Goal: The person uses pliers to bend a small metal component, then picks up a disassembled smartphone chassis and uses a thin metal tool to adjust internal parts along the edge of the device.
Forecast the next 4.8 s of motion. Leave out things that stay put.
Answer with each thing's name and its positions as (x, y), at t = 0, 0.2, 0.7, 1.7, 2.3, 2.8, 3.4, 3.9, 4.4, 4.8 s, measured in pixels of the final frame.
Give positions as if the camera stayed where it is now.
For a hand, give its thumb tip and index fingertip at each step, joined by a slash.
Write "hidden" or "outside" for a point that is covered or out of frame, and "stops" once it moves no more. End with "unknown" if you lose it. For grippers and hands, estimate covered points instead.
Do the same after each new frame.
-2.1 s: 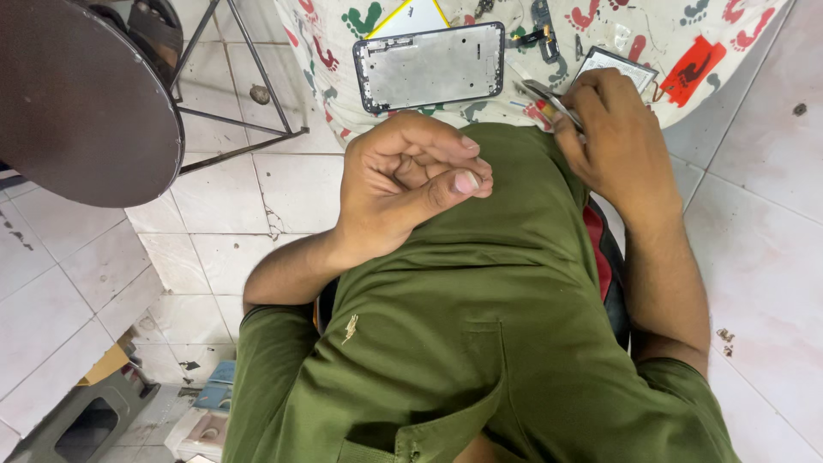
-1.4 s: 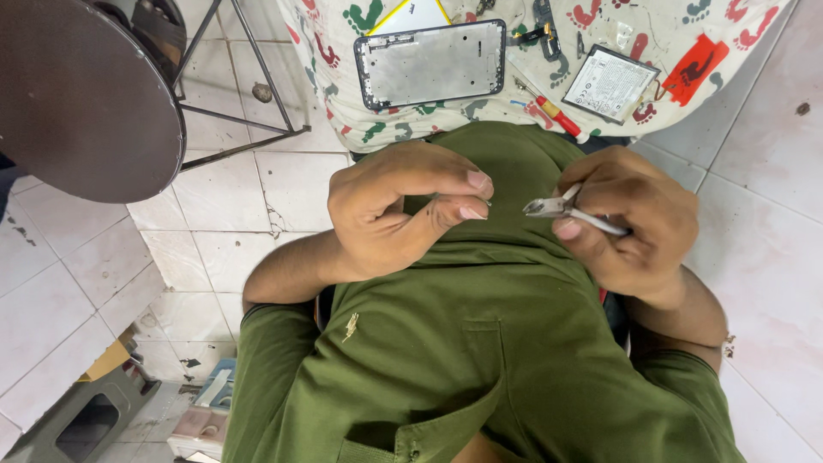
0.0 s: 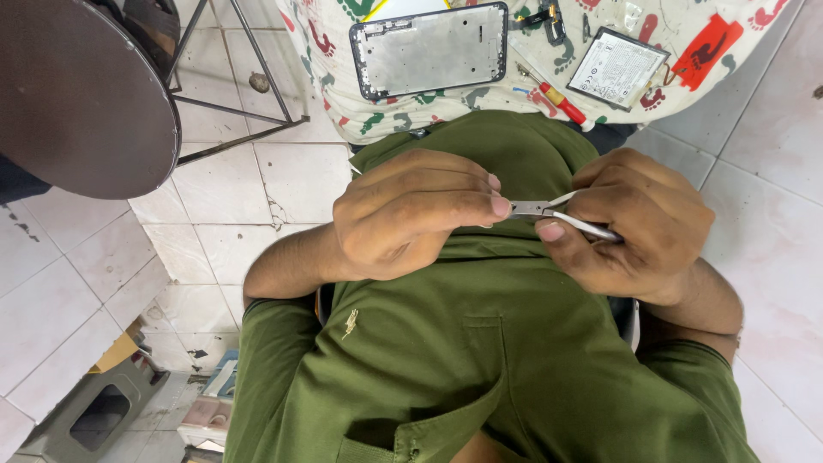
small silver pliers: (552, 210) (552, 208) (552, 203) (553, 225) (551, 217) (551, 214) (544, 216) (532, 203) (574, 196) (553, 217)
tiny metal component: hidden hidden hidden (497, 221) (495, 218) (496, 214) (493, 207) (490, 190) (470, 190) (472, 210)
left hand: (480, 197)/(488, 199) (475, 190)/(491, 196) (474, 191)/(491, 193) (490, 211)/(489, 200) (492, 207)/(490, 196) (491, 210)/(490, 191) (484, 190)/(482, 187) (483, 174)/(482, 177) (460, 186)/(462, 169) (457, 208)/(461, 194)
right hand: (539, 211)/(578, 205) (539, 210)/(577, 205) (541, 206)/(574, 202) (544, 222)/(576, 222) (540, 216)/(571, 211) (544, 214)/(577, 214) (536, 219)/(561, 220) (538, 205)/(555, 231) (568, 204)/(592, 201) (531, 228)/(573, 216)

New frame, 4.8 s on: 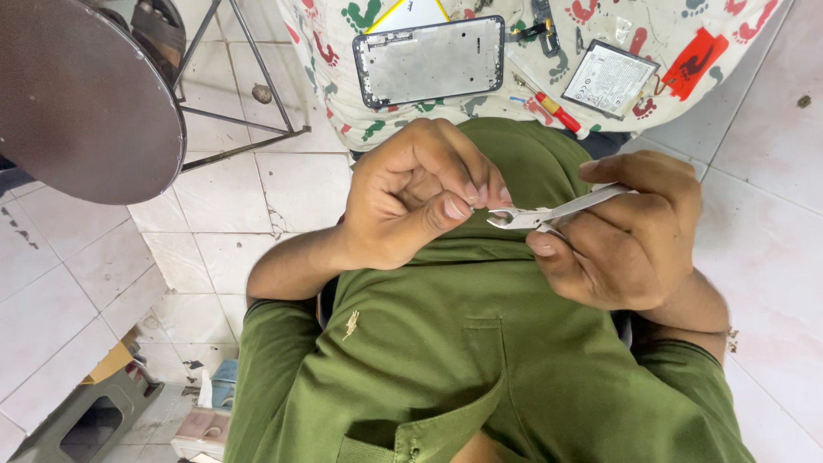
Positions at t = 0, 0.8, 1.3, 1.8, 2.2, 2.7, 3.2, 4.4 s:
small silver pliers: (549, 217) (550, 235) (550, 243) (548, 242) (546, 240) (541, 239) (549, 239) (557, 232)
tiny metal component: (472, 208) (481, 232) (482, 237) (482, 232) (480, 227) stops
left hand: (457, 206)/(461, 193) (472, 232)/(476, 222) (477, 236)/(480, 223) (478, 232)/(480, 216) (478, 226)/(480, 210) (477, 218)/(477, 205) (476, 226)/(485, 212) (471, 217)/(459, 211)
right hand: (528, 228)/(568, 216) (523, 250)/(560, 237) (524, 254)/(559, 248) (524, 247)/(557, 246) (524, 245)/(553, 236) (522, 236)/(553, 241) (527, 228)/(555, 232) (531, 257)/(579, 241)

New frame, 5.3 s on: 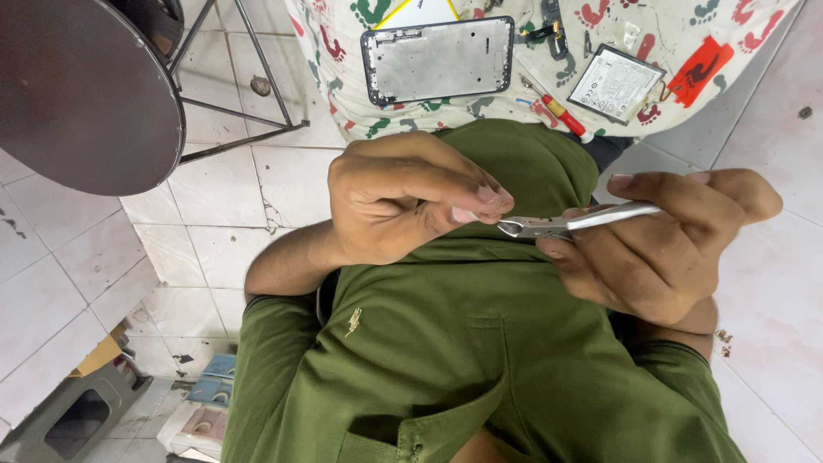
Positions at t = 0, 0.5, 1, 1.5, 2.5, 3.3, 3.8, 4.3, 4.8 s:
small silver pliers: (567, 225) (564, 224) (559, 218) (561, 205) (554, 205) (553, 203) (546, 219) (554, 213) (554, 216)
tiny metal component: (498, 223) (500, 227) hidden hidden (496, 202) (500, 192) (495, 197) (495, 204) (501, 227)
left hand: (461, 212)/(480, 196) (486, 224)/(485, 212) (487, 203)/(492, 193) (490, 199)/(495, 187) (477, 196)/(481, 186) (483, 196)/(483, 181) (478, 193)/(479, 181) (472, 206)/(472, 193) (493, 231)/(483, 216)
right hand: (543, 243)/(588, 233) (542, 247)/(575, 224) (542, 238)/(581, 229) (542, 221)/(583, 219) (547, 212)/(577, 213) (540, 210)/(575, 215) (539, 222)/(570, 235) (544, 222)/(582, 223) (524, 247)/(563, 216)

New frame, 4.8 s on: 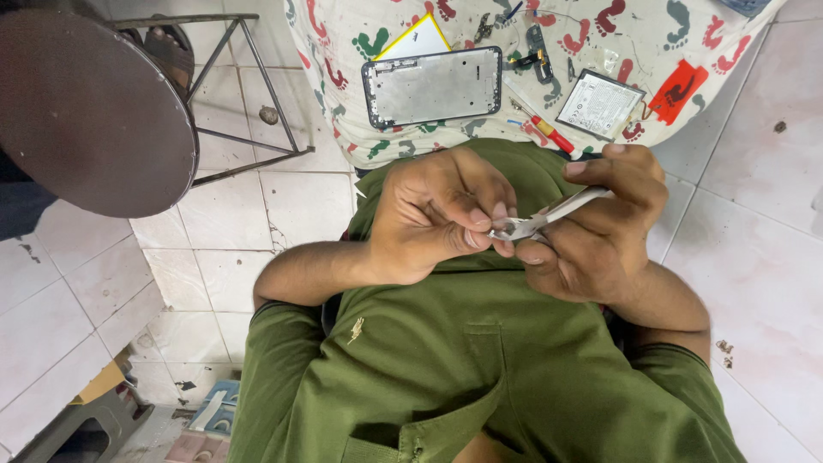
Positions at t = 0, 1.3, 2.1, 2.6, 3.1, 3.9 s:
small silver pliers: (540, 224) (551, 236) (554, 233) stops
left hand: (482, 237)/(473, 224) (491, 240)/(484, 226) (488, 236)/(487, 218) (491, 228)/(493, 213) (494, 221)/(497, 211) (492, 221)/(495, 216)
right hand: (514, 253)/(549, 224) (522, 244)/(559, 236) (527, 238)/(564, 244) (526, 237)/(567, 243) (528, 238)/(561, 238) (529, 237)/(569, 245)

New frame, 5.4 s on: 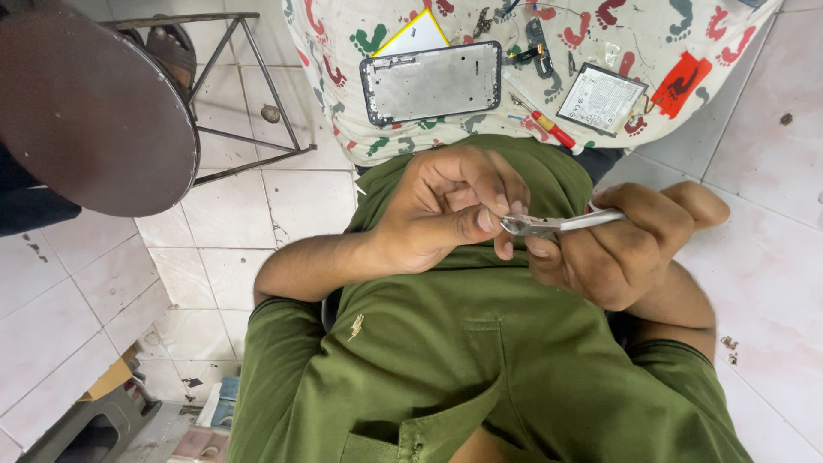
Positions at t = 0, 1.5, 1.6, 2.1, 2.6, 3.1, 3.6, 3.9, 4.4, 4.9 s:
small silver pliers: (558, 225) (553, 227) (554, 226) (554, 222) (555, 218) (583, 203) (587, 199) (585, 210) (579, 234) (562, 240)
tiny metal component: (500, 221) (496, 214) (497, 212) (497, 208) (498, 203) (496, 206) (492, 232) (493, 238) (497, 239) (501, 240)
left hand: (487, 221)/(493, 209) (482, 210)/(492, 215) (481, 209)/(491, 215) (481, 202)/(495, 208) (484, 199)/(498, 205) (477, 211)/(478, 198) (483, 247)/(468, 222) (486, 250)/(467, 229) (494, 255)/(485, 232) (488, 245)/(480, 212)
right hand: (541, 233)/(567, 231) (537, 234)/(566, 234) (537, 231)/(567, 235) (538, 224)/(567, 228) (537, 225)/(567, 226) (557, 210)/(590, 213) (563, 211)/(596, 206) (562, 218)/(591, 217) (553, 246)/(589, 248) (545, 271)/(571, 246)

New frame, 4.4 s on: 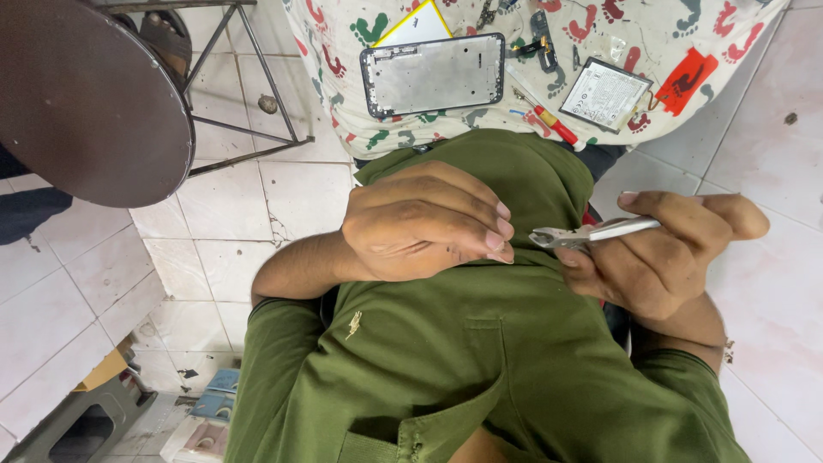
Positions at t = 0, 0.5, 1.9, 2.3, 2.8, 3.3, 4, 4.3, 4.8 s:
small silver pliers: (586, 235) (569, 242) (545, 231) (549, 235) (545, 236) (544, 234) (549, 241) (567, 250) (557, 252)
left hand: (501, 258)/(493, 235) (495, 247)/(488, 214) (478, 213)/(502, 196) (486, 239)/(488, 223) (473, 220)/(492, 200) (480, 234)/(482, 212) (478, 238)/(472, 210) (476, 247)/(468, 212) (480, 245)/(466, 207)
right hand: (559, 248)/(597, 250) (551, 273)/(578, 248) (544, 227)/(563, 238) (544, 234)/(572, 247) (532, 244)/(557, 242) (543, 231)/(561, 237) (542, 243)/(569, 254) (545, 258)/(581, 255) (538, 265)/(569, 262)

